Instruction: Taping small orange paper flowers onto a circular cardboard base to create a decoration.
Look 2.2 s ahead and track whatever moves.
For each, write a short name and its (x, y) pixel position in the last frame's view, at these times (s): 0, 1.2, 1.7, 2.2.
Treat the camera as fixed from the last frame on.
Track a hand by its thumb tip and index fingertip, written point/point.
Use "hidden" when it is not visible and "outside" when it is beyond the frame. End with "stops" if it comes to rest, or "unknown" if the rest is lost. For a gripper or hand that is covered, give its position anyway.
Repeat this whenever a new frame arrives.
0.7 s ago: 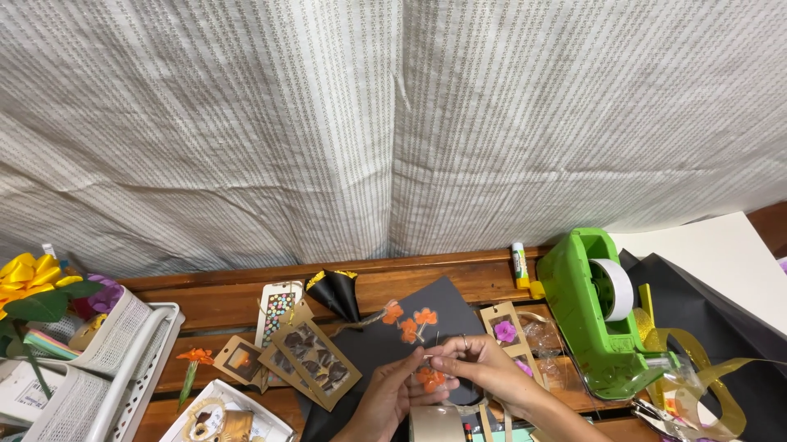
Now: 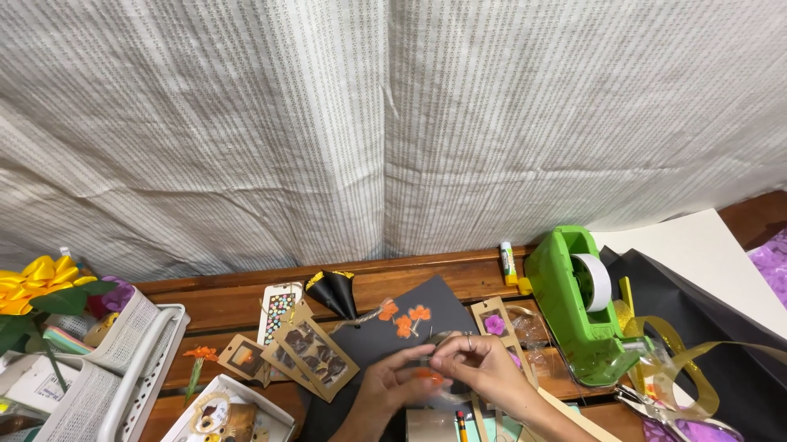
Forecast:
small orange flower on clear tape: (428, 377) (442, 438) stops
left hand: (436, 376)/(438, 348) (445, 426)/(456, 429) (432, 420)/(436, 375) (428, 424)/(448, 417)
right hand: (434, 362)/(431, 366) (484, 430)/(469, 406) unknown

